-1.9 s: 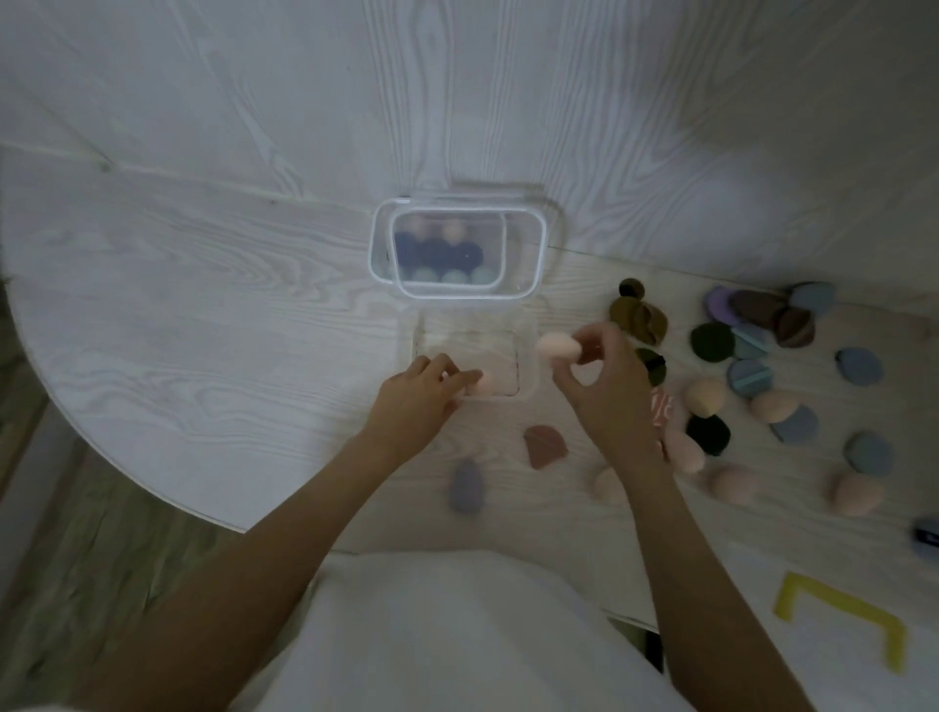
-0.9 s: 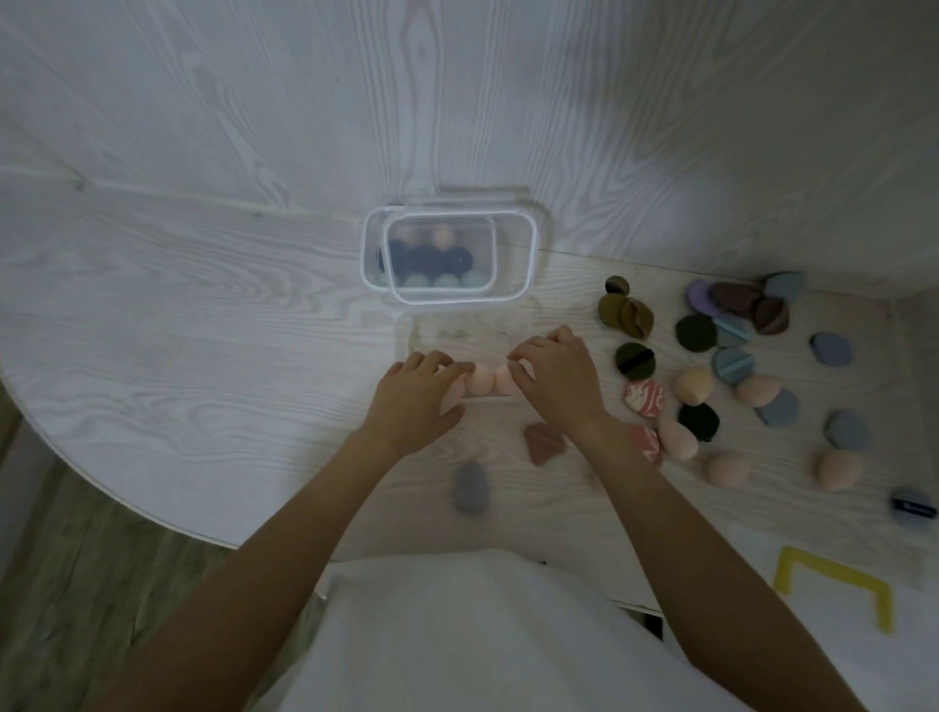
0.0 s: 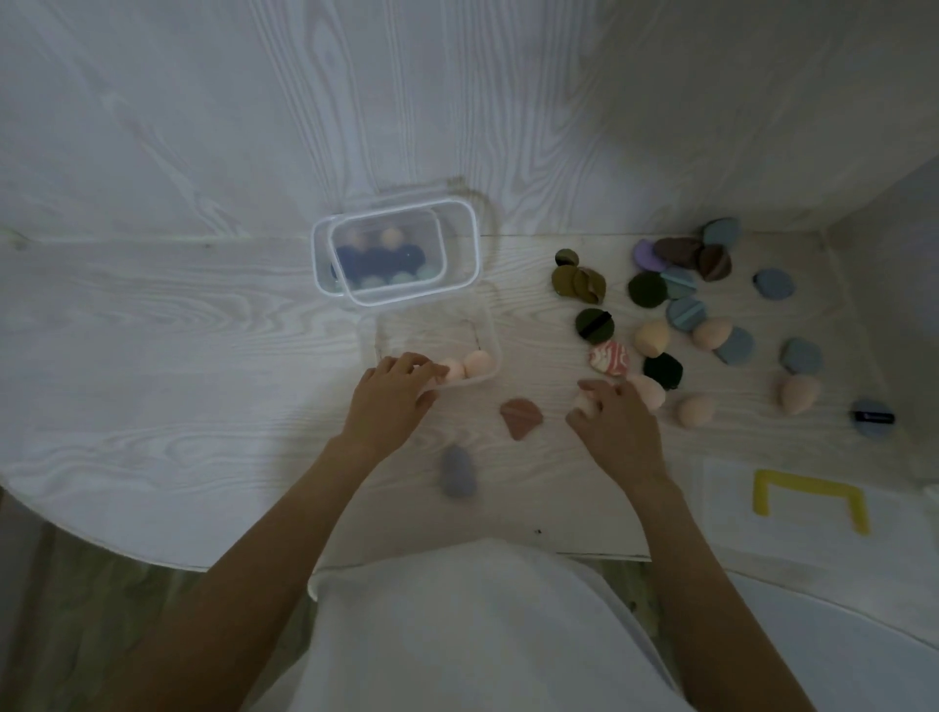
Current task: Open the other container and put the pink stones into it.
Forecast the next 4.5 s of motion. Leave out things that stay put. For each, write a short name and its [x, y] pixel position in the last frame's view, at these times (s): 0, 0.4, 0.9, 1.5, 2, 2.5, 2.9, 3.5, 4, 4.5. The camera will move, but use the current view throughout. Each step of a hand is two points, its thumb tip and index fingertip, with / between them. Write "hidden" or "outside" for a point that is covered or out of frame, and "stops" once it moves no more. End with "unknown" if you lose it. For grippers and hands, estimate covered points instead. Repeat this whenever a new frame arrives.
pink egg-shaped sponge: [588, 404] [466, 313] [460, 338] [500, 337] stops
pink egg-shaped sponge: [647, 392] [647, 392] [647, 392] [647, 392] [553, 369] [460, 347] stops
peach-yellow egg-shaped sponge: [651, 338] [651, 338] [651, 338] [651, 338] [651, 338] [651, 338] [651, 338] [639, 334] [617, 318] [427, 321]
left hand: [430, 394]/[438, 369] [430, 395]/[439, 368] [432, 392]/[437, 366] [433, 390]/[443, 365] [448, 392]/[460, 371] stops
right hand: [572, 409]/[582, 382] [468, 328]/[463, 301] [490, 351]/[471, 348] [534, 326]/[513, 303] [612, 359]/[620, 348] [471, 340]/[464, 335] [543, 339]/[536, 331] [663, 323]/[674, 339] [605, 329]/[617, 298] [448, 327]/[429, 309]

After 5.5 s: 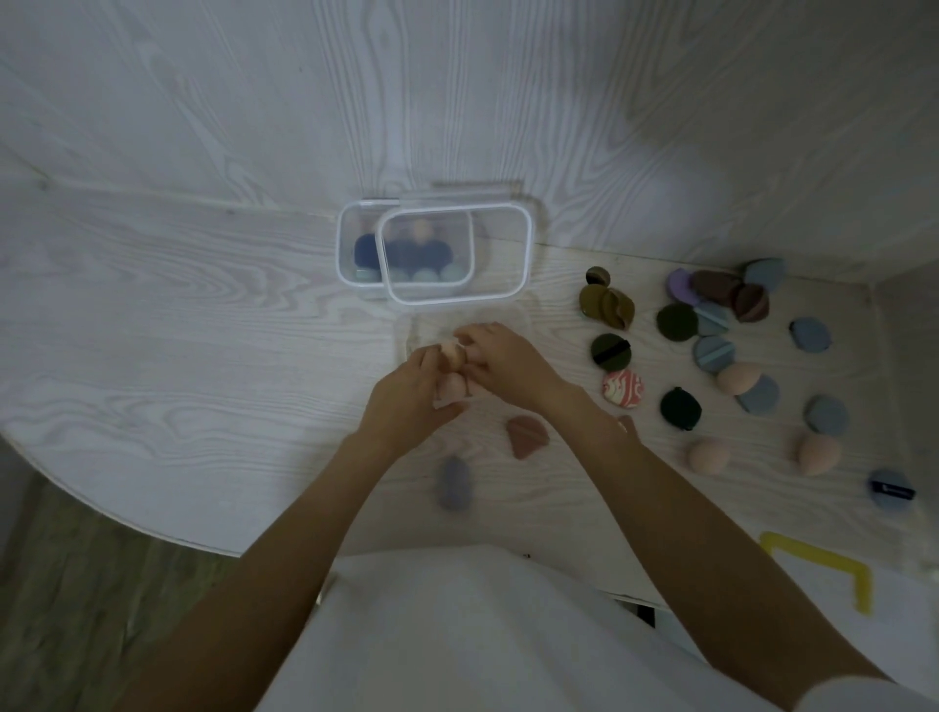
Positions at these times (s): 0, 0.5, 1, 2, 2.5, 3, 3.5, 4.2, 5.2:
clear lidded container with white rim: [461, 344] [461, 344] [486, 347] [499, 357] [496, 367] [496, 367] [496, 367] [502, 377] [504, 372]
peach-yellow egg-shaped sponge: [450, 357] [486, 374] stops
pink egg-shaped sponge: [709, 455] [709, 455] [632, 421] [458, 343] [449, 361] [455, 379] [458, 386] hidden [457, 382]
pink egg-shaped sponge: [738, 377] [738, 377] [738, 377] [738, 377] [738, 377] [738, 377] [738, 377] [738, 377] [759, 376]
left hand: [464, 404]/[444, 360] [465, 403]/[449, 335] [488, 412]/[477, 359] [485, 428]/[470, 386] [455, 431]/[438, 407] [459, 430]/[453, 351] [467, 441]/[456, 365] [480, 394]/[473, 366] [759, 390]/[767, 360]
right hand: [466, 360]/[456, 337] [485, 351]/[468, 330] [679, 433]/[684, 404] [469, 358]/[467, 333] [445, 364]/[449, 353] [477, 382]/[478, 361] [479, 382]/[480, 376] [553, 387]/[538, 373] [812, 449]/[821, 423]

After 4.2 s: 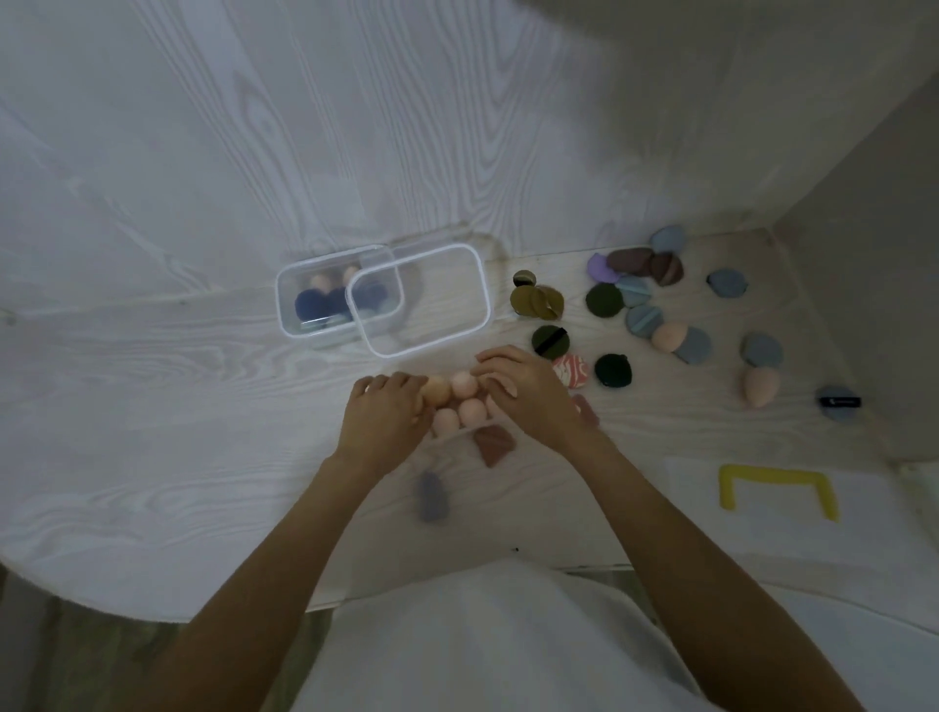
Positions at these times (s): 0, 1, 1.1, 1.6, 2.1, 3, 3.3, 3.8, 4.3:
pink egg-shaped sponge: [669, 336] [675, 328] [656, 330] [399, 387] [399, 365] [451, 368] stops
pink egg-shaped sponge: [760, 385] [758, 375] [735, 376] [489, 355] [466, 365] [475, 365] stops
left hand: [430, 404]/[422, 382] [684, 340]/[683, 312] [666, 341]/[659, 309] [417, 398]/[387, 380] [406, 377]/[385, 354] [453, 385]/[437, 382] [447, 365]/[446, 362] [444, 386]/[444, 352] [414, 433]/[409, 408]
right hand: [491, 381]/[476, 372] [746, 380]/[747, 355] [723, 381]/[726, 356] [497, 372]/[485, 337] [481, 373]/[478, 378] [509, 390]/[506, 365] [508, 392]/[505, 375] [502, 386]/[503, 366] [441, 480]/[434, 472]

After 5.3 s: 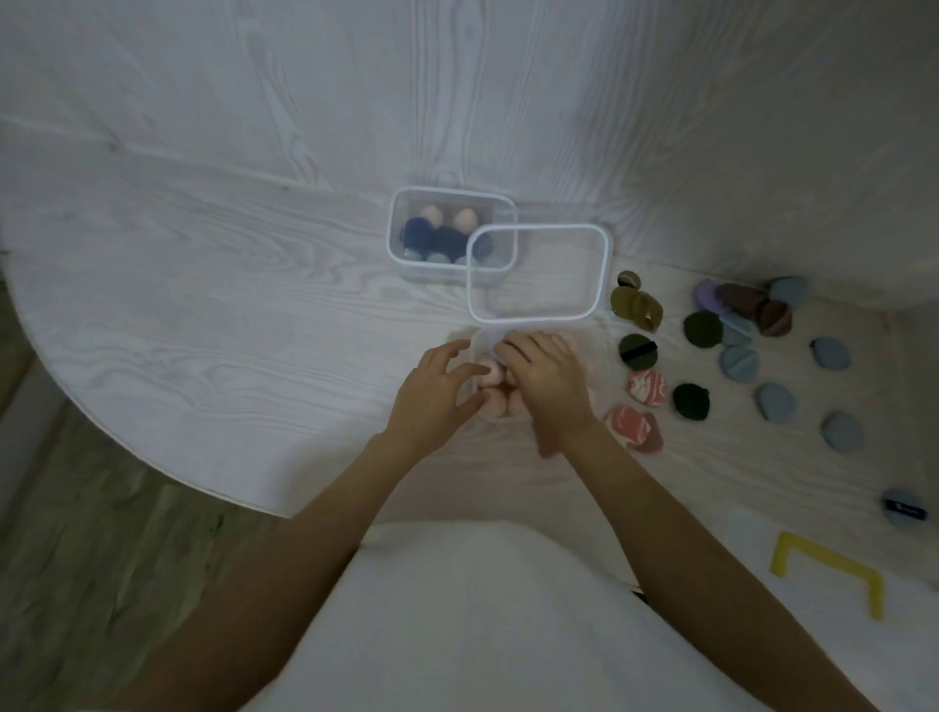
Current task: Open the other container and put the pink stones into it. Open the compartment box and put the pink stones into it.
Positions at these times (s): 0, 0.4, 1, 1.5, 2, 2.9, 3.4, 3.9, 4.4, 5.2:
clear lidded container with white rim: [533, 361] [533, 361] [533, 361] [533, 361] [538, 355] [540, 367] [437, 309] [459, 201] stops
lavender egg-shaped sponge: [494, 345] [487, 349] [433, 171] stops
clear compartment box with yellow handle: [820, 589] [820, 589] [820, 589] [820, 589] [820, 589] [820, 589] [820, 589] [820, 589] [820, 589] [751, 549]
left hand: [485, 395]/[480, 371] [484, 399]/[490, 386] [500, 382]/[507, 349] [497, 382]/[509, 377] [471, 295]/[469, 269] [495, 389]/[478, 348] [377, 339]/[360, 311] [431, 238]/[420, 207] [686, 485]/[671, 472] [693, 557]/[679, 481]
right hand: [524, 411]/[509, 365] [506, 378]/[511, 388] [556, 361]/[548, 336] [555, 387]/[553, 389] [612, 275]/[628, 261] [546, 421]/[564, 360] [479, 343]/[509, 298] [536, 270]/[536, 249] [798, 553]/[791, 528] [723, 588]/[756, 487]

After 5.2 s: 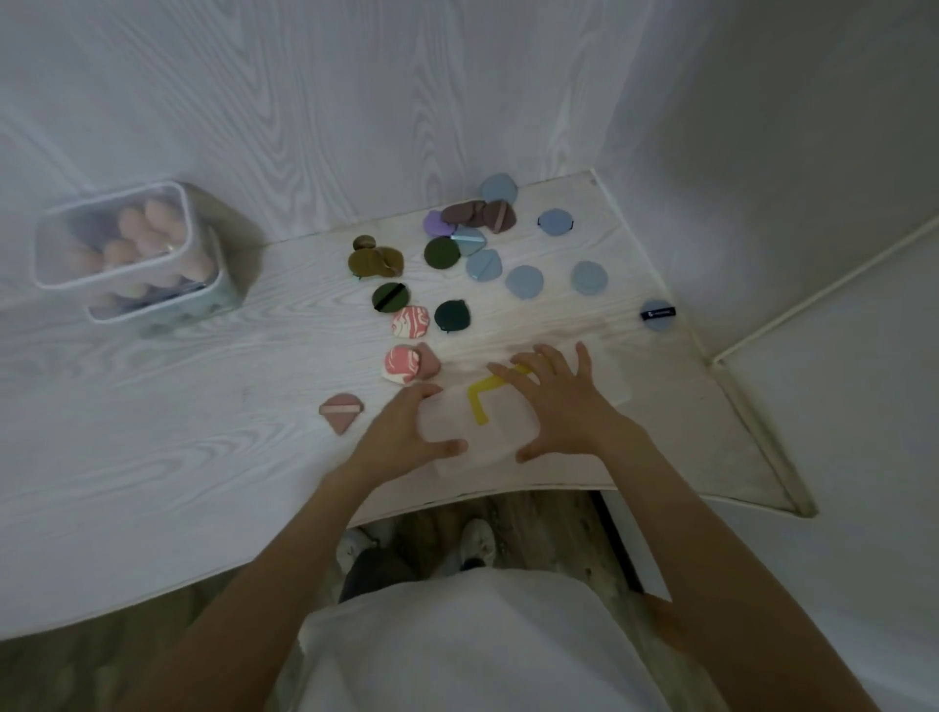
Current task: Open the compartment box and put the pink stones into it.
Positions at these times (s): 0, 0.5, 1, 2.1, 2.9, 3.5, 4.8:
clear compartment box with yellow handle: [521, 410] [522, 395] [520, 394] [431, 369] [200, 416] [202, 414] [199, 408]
dusty pink triangular puff: [342, 413] [342, 413] [342, 413] [342, 413] [342, 413] [346, 410] [121, 529]
pink and white marbled puff: [401, 363] [401, 363] [401, 363] [401, 363] [401, 363] [407, 363] [238, 437]
left hand: [467, 442]/[441, 386] [499, 440]/[480, 352] [480, 453]/[482, 364] [320, 404]/[294, 368] [100, 507]/[44, 507] [339, 415]/[338, 398] [96, 539]/[137, 531]
right hand: [512, 455]/[496, 356] [582, 404]/[539, 338] [569, 448]/[544, 375] [533, 356]/[523, 335] [267, 377]/[266, 340] [404, 364]/[399, 346] [164, 448]/[150, 427]

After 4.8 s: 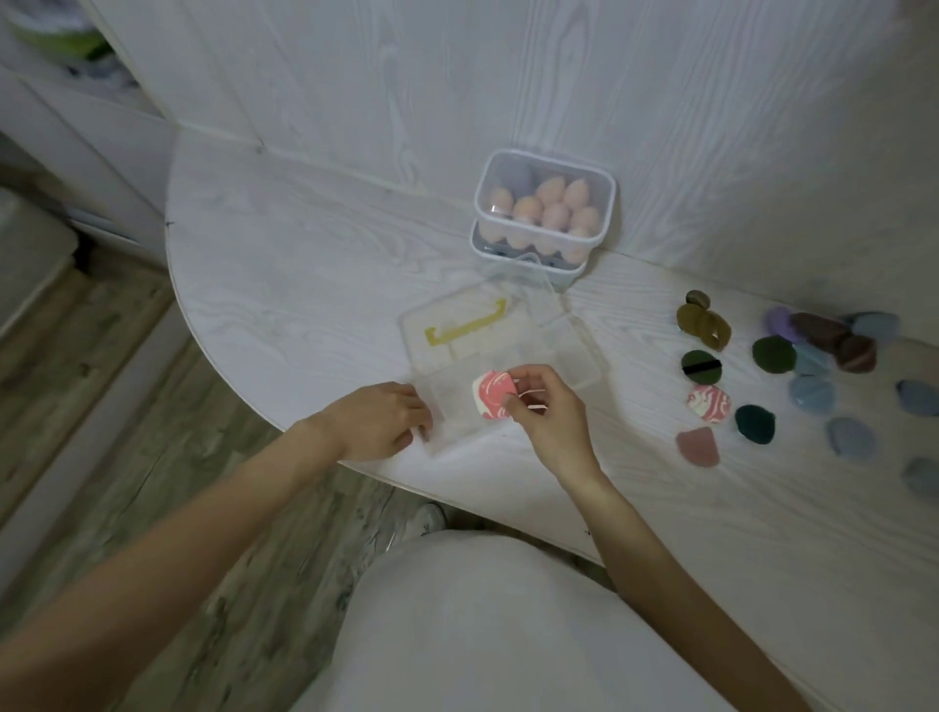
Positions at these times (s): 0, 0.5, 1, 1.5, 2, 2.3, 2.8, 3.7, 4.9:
clear compartment box with yellow handle: [502, 363] [516, 350] [520, 356] [537, 363] [556, 369] stops
pink and white marbled puff: [494, 395] [470, 415] [475, 446] [515, 455] [515, 455] [515, 455] [515, 455] [515, 455] hidden
dusty pink triangular puff: [697, 446] [697, 446] [697, 446] [697, 446] [641, 444] [558, 454] [539, 459] [564, 467] hidden
pink and white marbled puff: [709, 402] [709, 402] [709, 402] [709, 402] [709, 402] [709, 402] [709, 402] [704, 398] [553, 452]
left hand: [409, 427]/[424, 434] [447, 439]/[451, 444] [455, 443]/[459, 435] [481, 464]/[494, 455] [526, 474]/[537, 465] [526, 476]/[537, 466] [525, 472]/[531, 464] [536, 479]/[550, 458] [540, 477]/[555, 468]
right hand: [503, 398]/[508, 377] [454, 406]/[470, 409] [466, 443]/[476, 426] [633, 434]/[629, 417] [640, 437]/[636, 416] [571, 442]/[563, 434] [554, 459]/[556, 455] [713, 420]/[712, 405] [575, 465]/[583, 463]

